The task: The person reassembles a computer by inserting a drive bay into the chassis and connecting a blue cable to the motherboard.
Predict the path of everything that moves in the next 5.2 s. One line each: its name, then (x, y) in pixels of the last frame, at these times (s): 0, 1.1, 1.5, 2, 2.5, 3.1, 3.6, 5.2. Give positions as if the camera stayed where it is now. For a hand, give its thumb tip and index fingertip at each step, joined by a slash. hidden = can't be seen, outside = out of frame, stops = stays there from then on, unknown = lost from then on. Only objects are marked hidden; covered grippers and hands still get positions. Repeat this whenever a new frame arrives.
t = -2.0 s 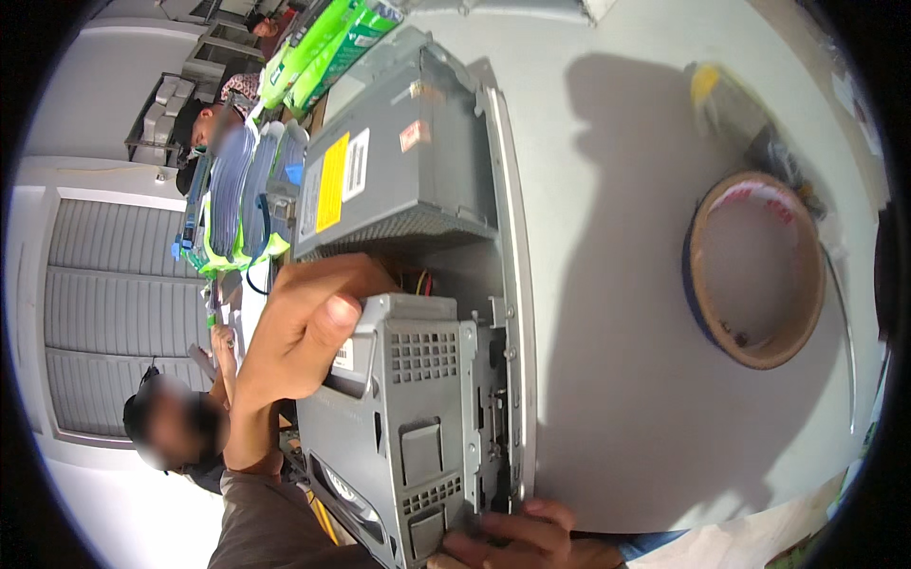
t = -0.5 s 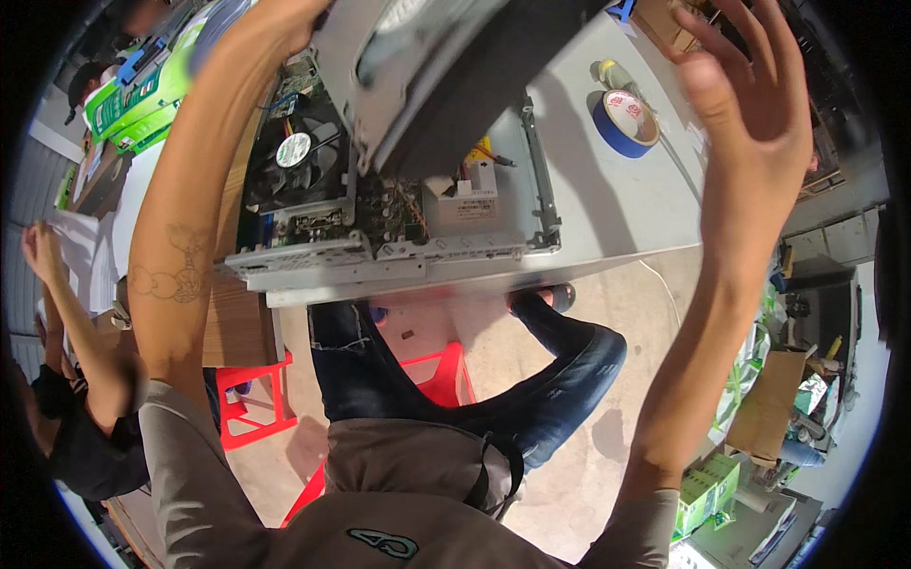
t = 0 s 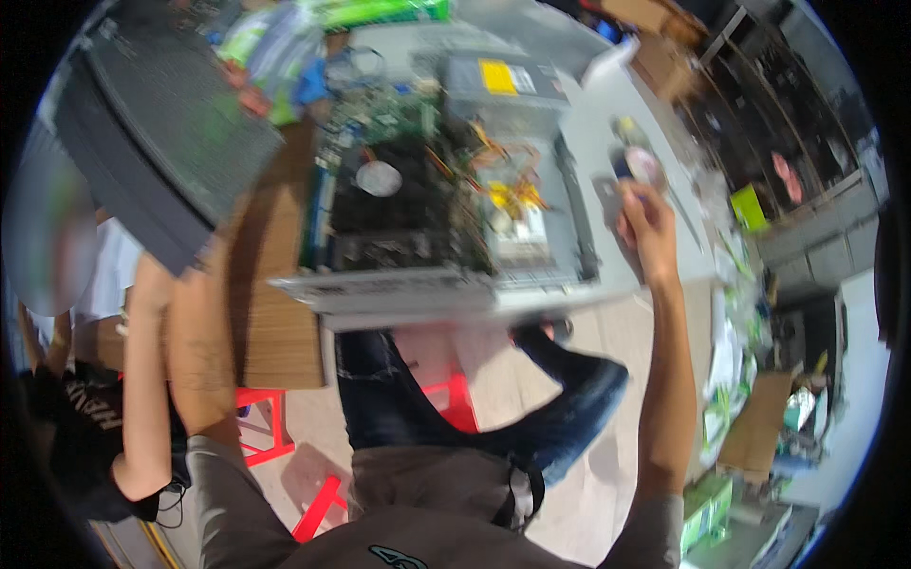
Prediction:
grey metal drive bay with optical drive: (164, 135) (314, 193) (305, 202) (213, 217) (257, 170) (339, 115) (363, 128) (345, 132)
left hand: (219, 94)/(273, 75) (279, 114)/(322, 113) (278, 131)/(313, 135) (212, 129)/(229, 135) (243, 137)/(270, 127) (260, 140)/(307, 136) (292, 130)/(325, 133) (295, 133)/(326, 136)
right hand: (642, 207)/(634, 201) (653, 224)/(645, 218) (657, 223)/(647, 216) (657, 221)/(647, 213) (653, 222)/(644, 218) (652, 221)/(643, 216) (653, 223)/(644, 215) (642, 223)/(635, 217)

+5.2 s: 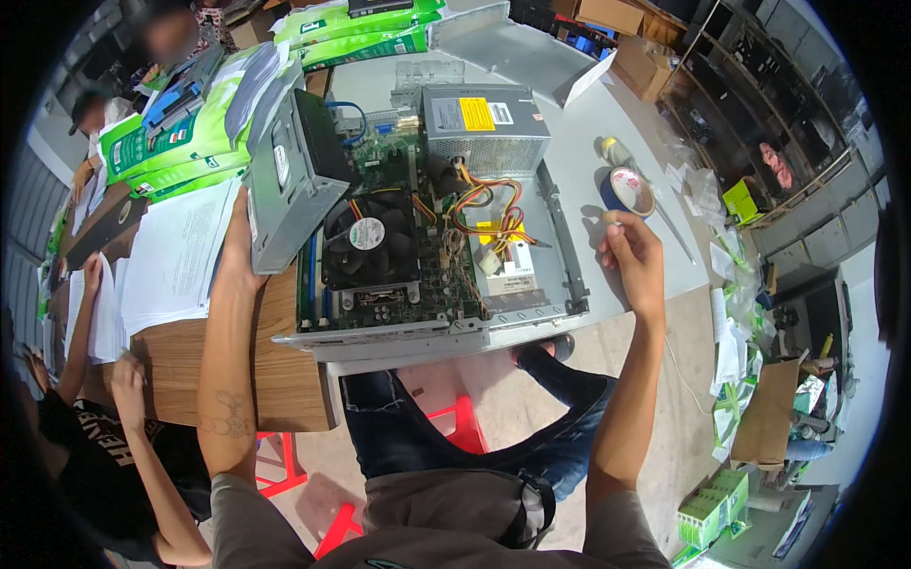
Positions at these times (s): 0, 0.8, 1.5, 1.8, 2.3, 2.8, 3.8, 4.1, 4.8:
grey metal drive bay with optical drive: (296, 178) (295, 178) (296, 178) (298, 178) (297, 178) (297, 177) (298, 167) (274, 147) (233, 188)
open computer chassis: (427, 220) (427, 220) (427, 220) (427, 220) (427, 220) (427, 220) (427, 220) (429, 212) (451, 290)
left hand: (247, 187)/(279, 184) (247, 186)/(280, 182) (246, 187)/(276, 184) (248, 186)/(277, 183) (245, 186)/(279, 183) (246, 185)/(279, 183) (243, 179)/(276, 172) (208, 169)/(246, 157) (157, 236)/(198, 202)
right hand: (610, 227)/(603, 221) (608, 227)/(602, 219) (608, 227)/(602, 219) (609, 228)/(603, 220) (608, 227)/(601, 219) (608, 227)/(602, 219) (566, 202)/(584, 167) (560, 226)/(571, 164) (524, 389)/(556, 359)

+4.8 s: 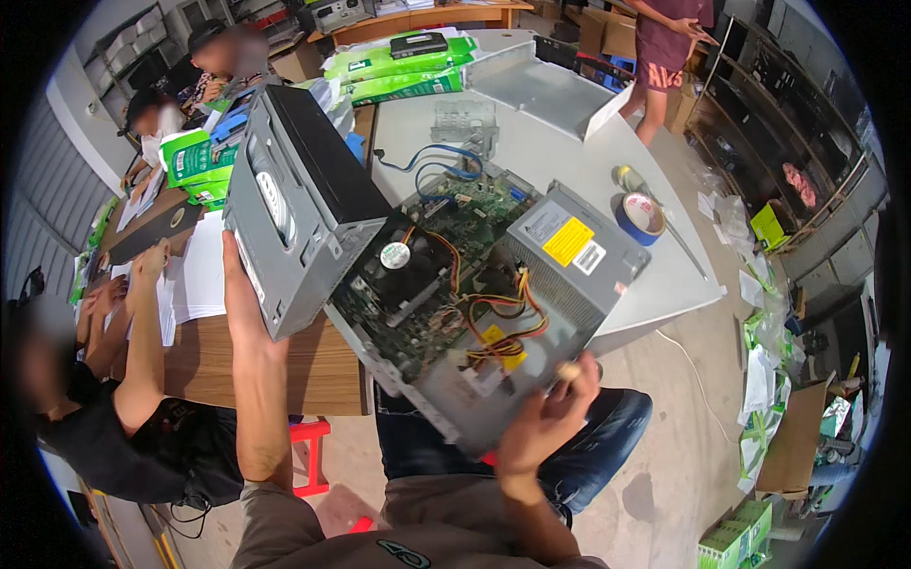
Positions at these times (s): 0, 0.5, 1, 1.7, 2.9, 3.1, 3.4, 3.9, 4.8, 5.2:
grey metal drive bay with optical drive: (296, 202) (347, 193) (379, 143) (502, 230) (456, 224) (480, 220) (483, 224) (479, 221) (478, 226) (367, 178)
open computer chassis: (477, 299) (478, 299) (458, 294) (478, 303) stops
left hand: (228, 232)/(264, 211) (254, 223)/(285, 205) (304, 143)/(342, 147) (487, 140)/(469, 172) (454, 146)/(423, 170) (473, 148)/(438, 174) (467, 145)/(435, 172) (463, 146)/(437, 178) (464, 142)/(437, 176) (307, 157)/(332, 172)
right hand: (539, 390)/(567, 360) (670, 287)/(671, 249) (597, 348)/(608, 279) (589, 388)/(624, 354) (557, 397)/(572, 376) (557, 395)/(571, 374) (556, 394)/(568, 375) (552, 397)/(564, 376) (546, 397)/(558, 377) (591, 390)/(589, 381)

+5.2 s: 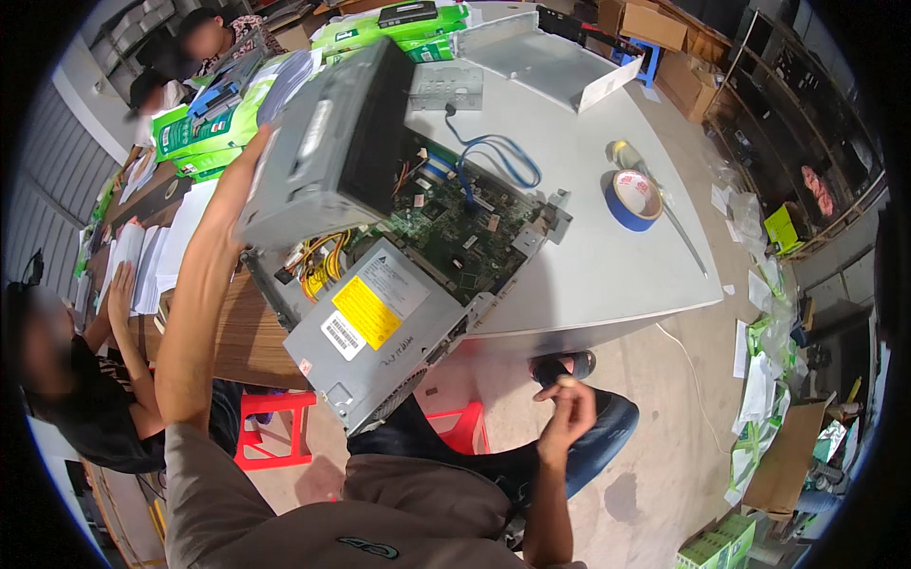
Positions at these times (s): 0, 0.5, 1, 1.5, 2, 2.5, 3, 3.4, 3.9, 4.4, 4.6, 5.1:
grey metal drive bay with optical drive: (327, 145) (236, 269) (228, 274) (228, 279) (254, 258) (250, 254) (224, 190) (239, 191) (267, 209) (228, 294) (209, 247) (184, 254)
open computer chassis: (406, 256) (363, 251) (351, 254) (350, 256) (356, 247) (362, 250) (368, 244) (371, 242) (340, 245) (399, 202) (384, 189) (428, 183)
left hand: (264, 125)/(294, 139) (216, 301)/(241, 275) (227, 299)/(243, 278) (232, 297)/(245, 281) (227, 304)/(261, 278) (230, 297)/(257, 274) (211, 220)/(229, 200) (215, 218)/(242, 199) (218, 226)/(250, 220) (200, 304)/(226, 280) (193, 266)/(211, 243) (187, 274)/(203, 255)
right hand: (565, 386)/(564, 375) (571, 143)/(543, 143) (584, 144)/(549, 157) (598, 154)/(559, 166) (601, 158)/(570, 164) (599, 154)/(568, 164) (601, 156)/(568, 166) (605, 163)/(576, 165) (385, 361)/(475, 316) (531, 181)/(560, 125) (486, 176)/(486, 131) (293, 169)/(294, 129)

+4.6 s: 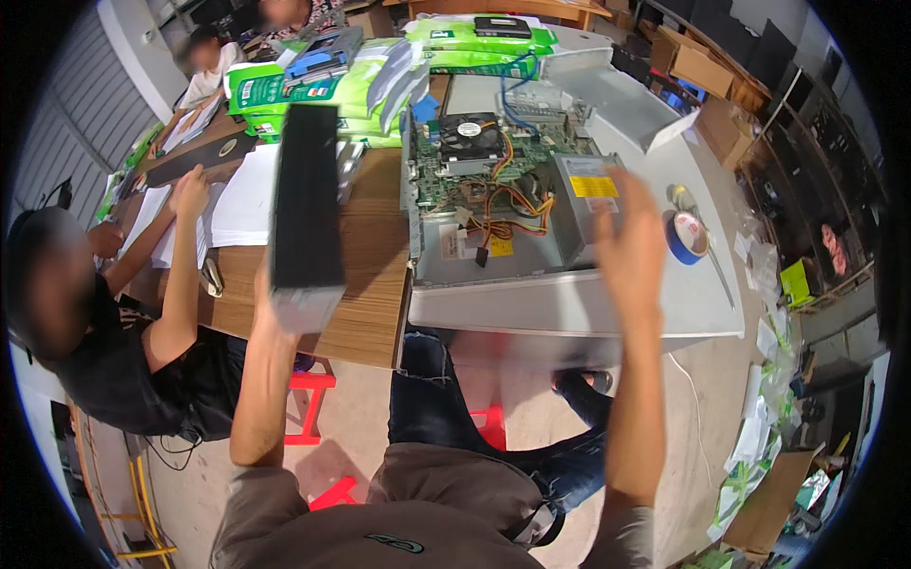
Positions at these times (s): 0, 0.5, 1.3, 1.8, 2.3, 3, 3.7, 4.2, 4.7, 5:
grey metal drive bay with optical drive: (307, 213) (272, 215) (488, 92) (573, 256) (565, 279) (583, 281) (565, 280) (569, 286) (565, 286) (573, 285)
open computer chassis: (512, 196) (526, 196) (523, 239) (479, 265) stops
left hand: (287, 228)/(308, 209) (273, 236)/(294, 220) (428, 46)/(451, 76) (629, 188)/(593, 197) (639, 225)/(600, 217) (649, 215)/(626, 199) (641, 197)/(617, 196) (631, 209)/(608, 199) stops
right hand: (602, 205)/(610, 169) (402, 155)/(410, 118) (453, 316)/(410, 269) (569, 364)/(663, 299) (567, 351)/(654, 320) (588, 349)/(678, 317) (585, 346)/(681, 299) (586, 341)/(669, 313) (593, 342)/(664, 334) (609, 338)/(678, 332)

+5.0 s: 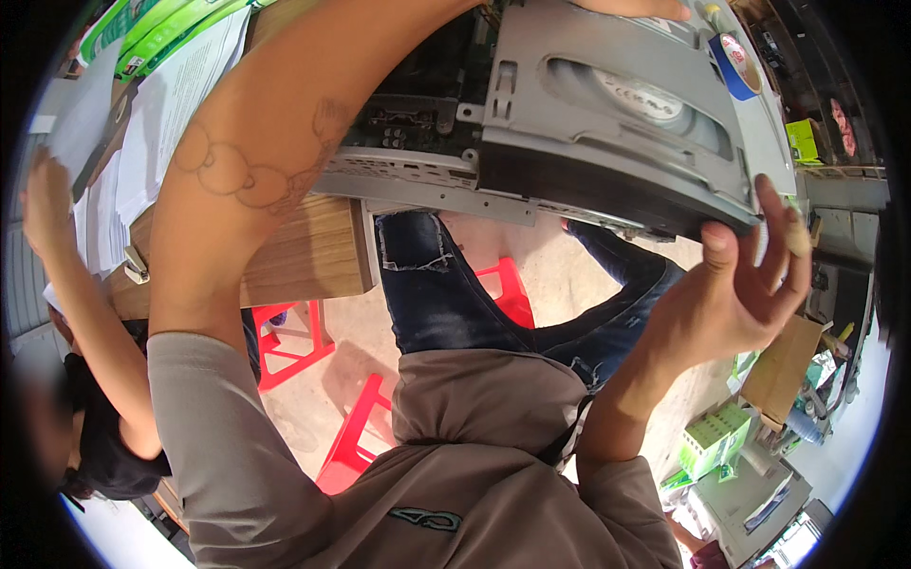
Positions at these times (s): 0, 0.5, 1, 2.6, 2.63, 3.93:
grey metal drive bay with optical drive: (615, 114) (608, 117) (628, 118) (649, 95) (646, 97) (613, 121)
left hand: (679, 13)/(635, 7) (689, 12)/(655, 9) (702, 10)/(664, 2) outside outside outside/(596, 14)
right hand: (704, 212)/(789, 214) (688, 228)/(762, 223) (705, 227)/(771, 229) (631, 257)/(677, 239) (633, 258)/(673, 242) (690, 192)/(725, 139)

